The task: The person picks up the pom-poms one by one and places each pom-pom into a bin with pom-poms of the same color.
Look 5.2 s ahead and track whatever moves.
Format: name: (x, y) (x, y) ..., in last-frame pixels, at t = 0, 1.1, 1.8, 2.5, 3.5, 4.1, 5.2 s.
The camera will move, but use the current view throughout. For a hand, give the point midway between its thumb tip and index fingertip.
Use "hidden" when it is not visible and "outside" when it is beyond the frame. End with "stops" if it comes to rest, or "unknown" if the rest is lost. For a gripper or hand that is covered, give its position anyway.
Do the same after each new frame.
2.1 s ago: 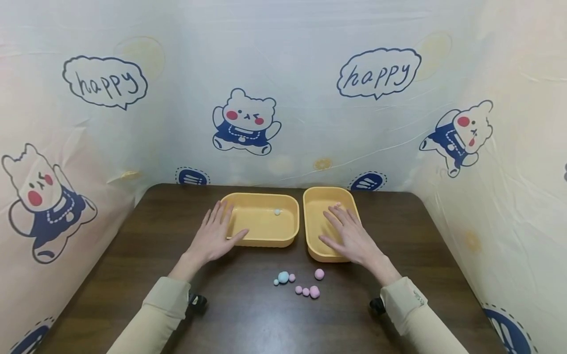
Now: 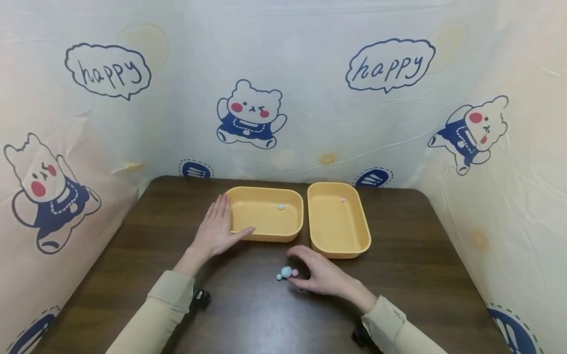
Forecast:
large light blue pom-pom: (286, 272) (286, 272) (286, 272) (287, 269) (287, 264) (287, 260) (285, 247)
right hand: (279, 268) (279, 272) (279, 273) (279, 271) (279, 267) (278, 264) (277, 250)

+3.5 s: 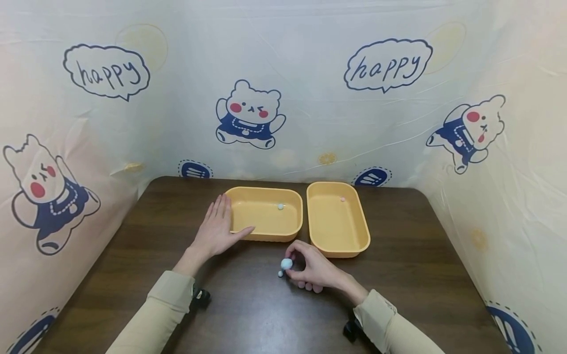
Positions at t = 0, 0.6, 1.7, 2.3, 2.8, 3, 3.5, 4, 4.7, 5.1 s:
large light blue pom-pom: (286, 264) (286, 260) (285, 246) (284, 239) (287, 231) (287, 228) (286, 222) (286, 217) (279, 212) (275, 209)
right hand: (278, 267) (278, 263) (276, 250) (276, 242) (279, 234) (279, 231) (278, 226) (278, 220) (271, 213) (266, 211)

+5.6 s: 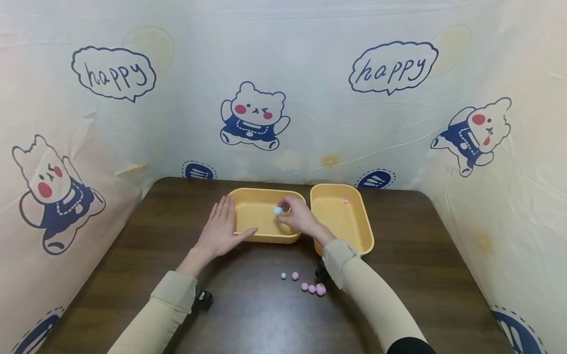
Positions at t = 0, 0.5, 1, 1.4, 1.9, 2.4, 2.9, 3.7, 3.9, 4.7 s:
right hand: (269, 213) (269, 211) (271, 212) (274, 221) (280, 239) (282, 255) (280, 266) (278, 274) stops

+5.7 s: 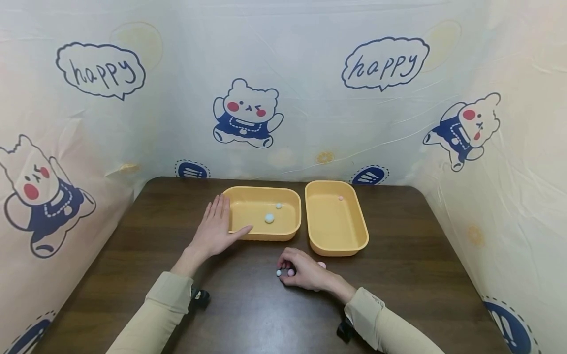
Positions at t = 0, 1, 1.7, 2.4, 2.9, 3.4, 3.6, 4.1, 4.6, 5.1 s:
small light blue pom-pom: (278, 272) (281, 265) (283, 254) (282, 240) (283, 221) (282, 214) (280, 209) (276, 206) (273, 203) (271, 204)
right hand: (271, 274) (273, 268) (275, 256) (273, 243) (275, 225) (273, 215) (272, 212) (268, 208) (264, 206) (263, 206)

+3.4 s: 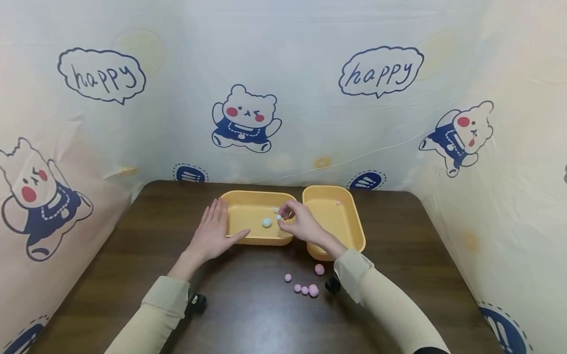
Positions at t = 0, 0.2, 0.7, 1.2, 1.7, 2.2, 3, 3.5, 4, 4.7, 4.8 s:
small light blue pom-pom: (279, 217) (278, 213) (273, 210) (271, 207) (269, 208) (259, 209) stops
right hand: (271, 219) (270, 216) (266, 212) (262, 210) (261, 210) (269, 206) (285, 214) (309, 219) (329, 221) (336, 223) (336, 223)

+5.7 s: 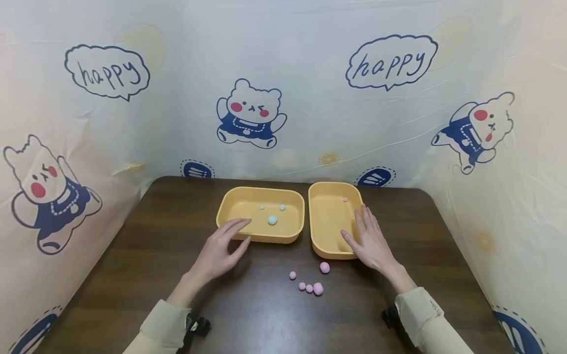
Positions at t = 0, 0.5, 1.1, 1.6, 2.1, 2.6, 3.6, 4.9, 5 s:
small pink pom-pom: (292, 275) (292, 275) (292, 275) (292, 275) (292, 275) (292, 275) (288, 267) (295, 256) (295, 254)
left hand: (241, 232) (254, 248) (266, 262) (274, 270) (284, 272) (288, 272) (283, 269) (290, 258) (291, 256)

